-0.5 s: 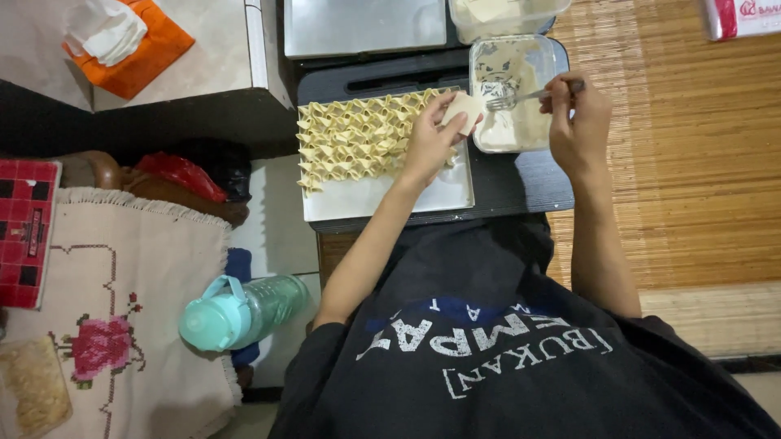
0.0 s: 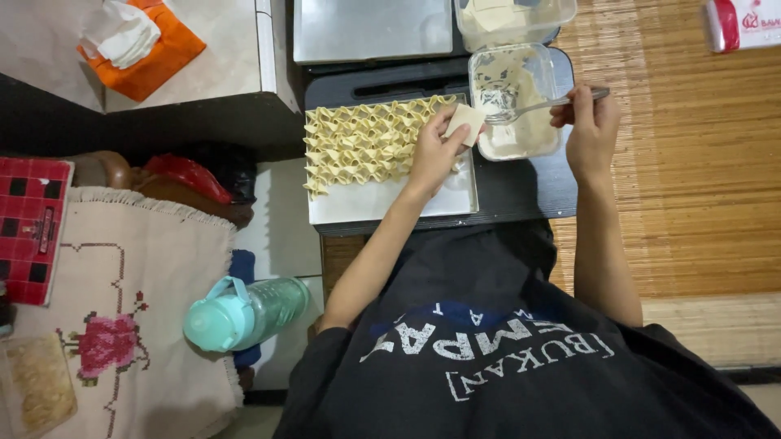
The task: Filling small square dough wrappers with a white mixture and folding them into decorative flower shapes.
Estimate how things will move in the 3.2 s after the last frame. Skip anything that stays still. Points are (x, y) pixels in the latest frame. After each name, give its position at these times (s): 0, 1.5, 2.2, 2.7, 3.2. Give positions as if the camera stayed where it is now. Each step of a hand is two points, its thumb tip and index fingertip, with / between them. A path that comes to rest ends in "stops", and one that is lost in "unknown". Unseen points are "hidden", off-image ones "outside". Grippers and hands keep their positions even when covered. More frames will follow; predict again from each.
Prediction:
square dough wrapper: (465, 123) (465, 104) (455, 95) (458, 101) (471, 116)
metal fork: (547, 104) (562, 99) (550, 105) stops
left hand: (468, 125)/(462, 106) (450, 115)/(452, 84) (449, 111)/(456, 87) (447, 112)/(465, 103) (457, 120)/(474, 104)
right hand: (584, 87)/(569, 98) (625, 92)/(605, 92) (604, 98)/(593, 106) (603, 97)/(589, 97) (601, 94)/(588, 92)

